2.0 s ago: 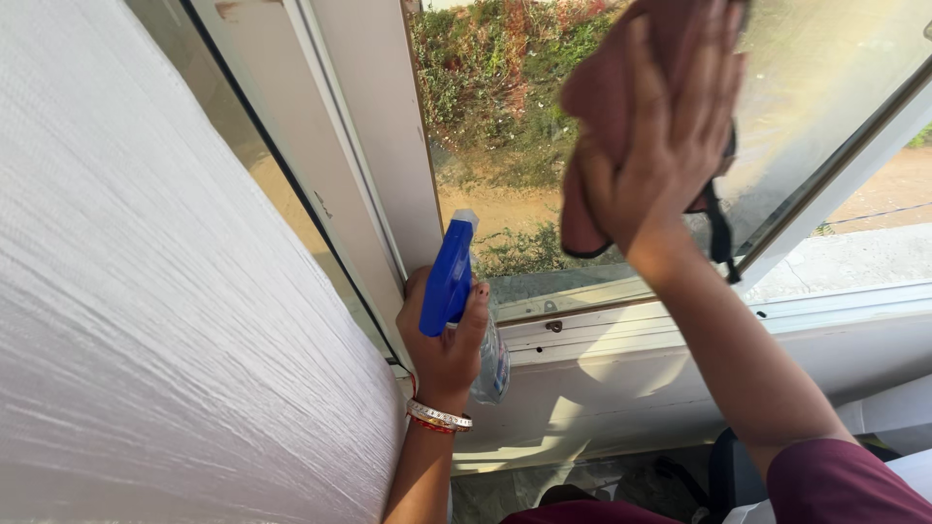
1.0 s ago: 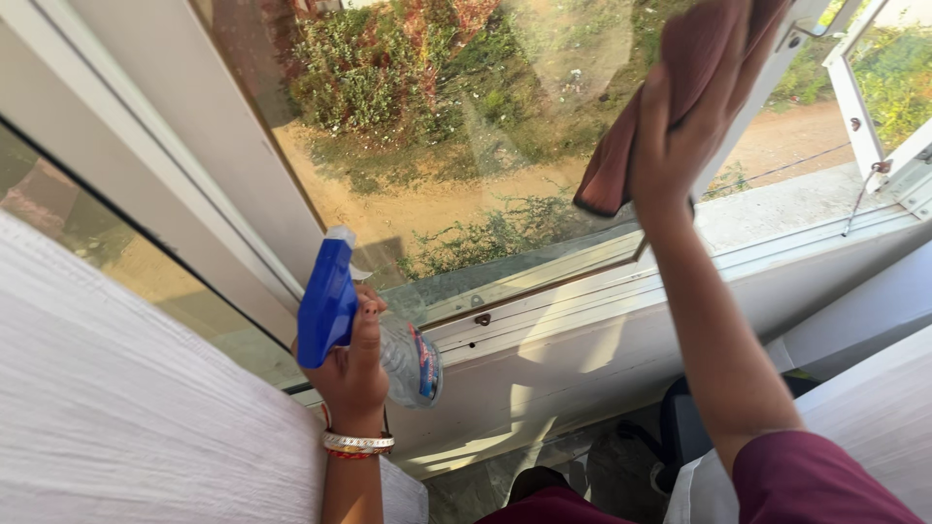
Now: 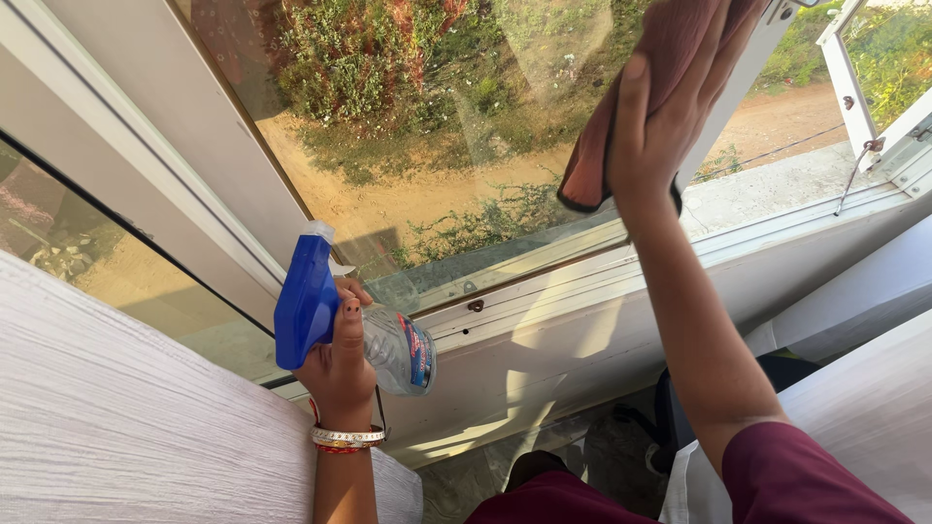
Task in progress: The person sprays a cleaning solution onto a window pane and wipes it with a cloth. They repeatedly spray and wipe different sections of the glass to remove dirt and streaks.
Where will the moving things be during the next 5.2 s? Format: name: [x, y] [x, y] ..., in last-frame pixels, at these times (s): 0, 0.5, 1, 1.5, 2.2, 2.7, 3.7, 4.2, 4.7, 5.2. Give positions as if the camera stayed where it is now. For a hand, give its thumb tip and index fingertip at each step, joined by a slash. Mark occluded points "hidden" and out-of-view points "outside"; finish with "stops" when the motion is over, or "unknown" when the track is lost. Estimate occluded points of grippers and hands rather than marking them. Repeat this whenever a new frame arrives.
clear spray bottle with blue trigger head: [344, 320] [340, 323] [350, 323] [368, 361] [355, 357] [359, 351] [400, 341] [371, 358] [356, 343] [371, 329]
maroon cloth with black trim: [655, 95] [670, 107] [603, 159] [336, 230] [283, 173] [573, 59] [526, 177] [352, 265] [470, 223] [653, 156]
left hand: [351, 301]/[338, 287] [348, 303]/[334, 287] [364, 310]/[358, 300] [415, 349]/[388, 333] [388, 348]/[372, 338] [382, 341]/[370, 331] [434, 339]/[416, 331] [410, 350]/[387, 332] [391, 334]/[371, 332] [398, 318]/[384, 314]
right hand: [636, 64]/[718, 12] [641, 99]/[715, 38] [563, 155]/[632, 103] [301, 260]/[283, 203] [255, 201]/[188, 140] outside [481, 194]/[535, 123] [334, 290]/[305, 262] [436, 250]/[440, 199] [632, 167]/[693, 107]

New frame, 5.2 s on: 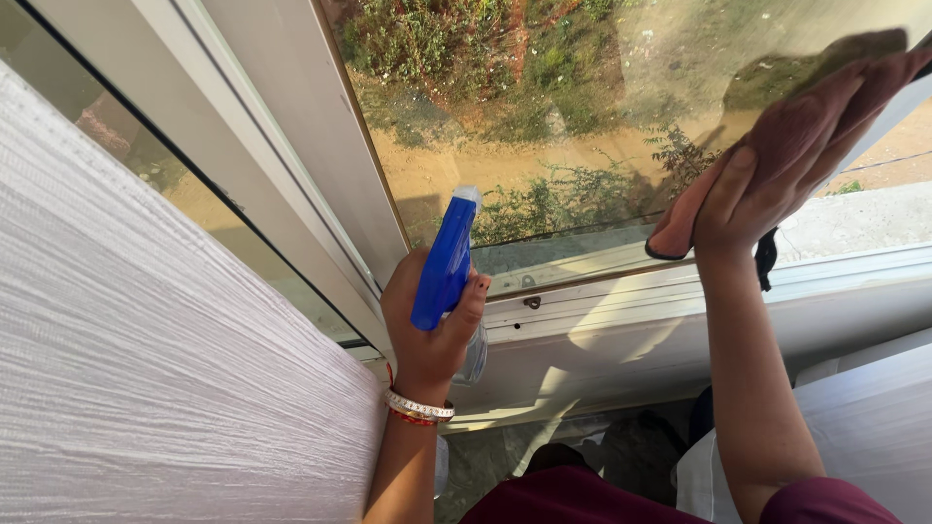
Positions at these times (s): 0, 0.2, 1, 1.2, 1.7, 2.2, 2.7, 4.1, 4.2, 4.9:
clear spray bottle with blue trigger head: [451, 284] [455, 280] [427, 333] [422, 326] [430, 315] [452, 318] [472, 318] [412, 288] [416, 289] [430, 298]
maroon cloth with black trim: [772, 153] [743, 195] [487, 269] [470, 263] [404, 225] [422, 260] [491, 264] [693, 204] [713, 182] [676, 114]
left hand: [483, 278]/[465, 271] [486, 275]/[471, 269] [473, 321]/[445, 305] [470, 319]/[442, 306] [475, 314]/[442, 287] [495, 318]/[456, 299] [510, 327]/[468, 305] [448, 282]/[431, 280] [450, 283]/[433, 281] [474, 303]/[440, 294]
right hand: [743, 161]/[835, 105] [717, 197]/[803, 148] [454, 287]/[452, 268] [439, 281]/[427, 260] [371, 248]/[330, 224] [405, 303]/[354, 281] [474, 299]/[428, 277] [635, 242]/[661, 172] [662, 216]/[707, 137] [624, 123]/[719, 40]

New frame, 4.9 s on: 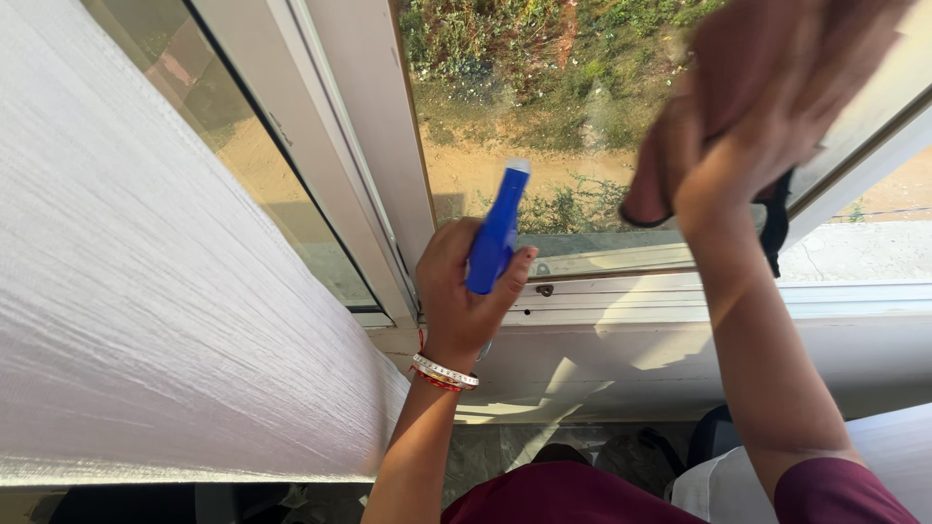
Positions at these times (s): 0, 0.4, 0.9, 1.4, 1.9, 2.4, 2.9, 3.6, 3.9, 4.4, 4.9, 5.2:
clear spray bottle with blue trigger head: [494, 245] [520, 241] [507, 253] [489, 255] [470, 258] [477, 249] [481, 255] [481, 243] [467, 251] [469, 270] [523, 243] [514, 227]
maroon cloth with black trim: [743, 95] [553, 74] [451, 106] [434, 106] [427, 91] [440, 174] [588, 132] [730, 210] [700, 243] [593, 252] [575, 243] [566, 247]
left hand: [535, 252]/[502, 243] [552, 256]/[514, 243] [541, 267]/[505, 248] [528, 268]/[490, 252] [510, 269]/[472, 254] [513, 263]/[484, 247] [520, 268]/[478, 258] [522, 256]/[476, 254] [510, 250]/[476, 245] [514, 269]/[481, 268] [571, 244]/[530, 237] [557, 224]/[527, 221]
right hand: [690, 103]/[793, 24] [506, 80]/outside [422, 156]/[358, 127] [410, 157]/[351, 97] [394, 132]/[343, 74] [398, 200]/[359, 162] [539, 166]/[530, 99] [674, 227]/[734, 170] [649, 251]/[699, 208] [543, 262]/[550, 229] [522, 264]/[513, 225] [523, 274]/[510, 241]

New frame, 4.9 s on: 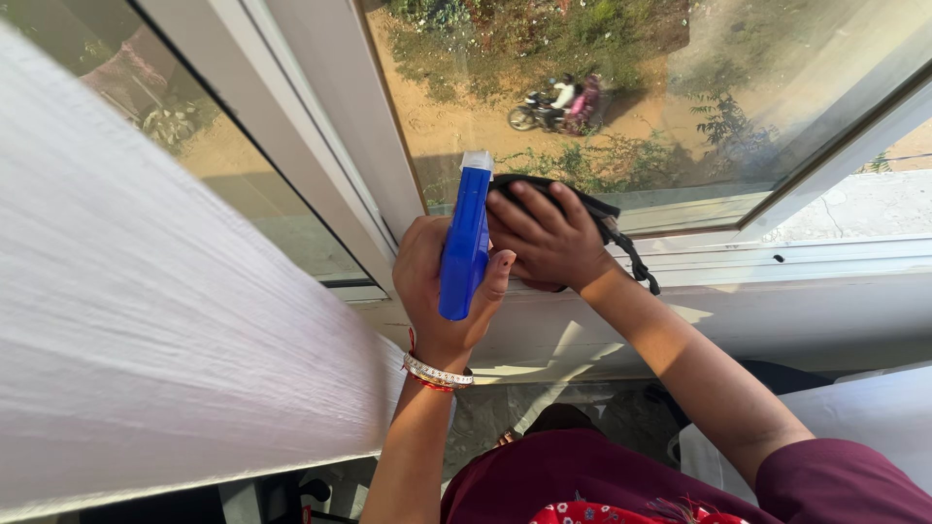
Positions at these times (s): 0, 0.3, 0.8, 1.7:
clear spray bottle with blue trigger head: [466, 247] [455, 231] [448, 221] [454, 218]
maroon cloth with black trim: [546, 226] [536, 231] [592, 240] [621, 239]
left hand: [515, 249]/[476, 239] [500, 227]/[473, 220] [486, 214]/[461, 203] [491, 219]/[466, 201]
right hand: [491, 249]/[480, 209] [491, 260]/[475, 228] [554, 269]/[536, 240] [587, 278]/[564, 242]

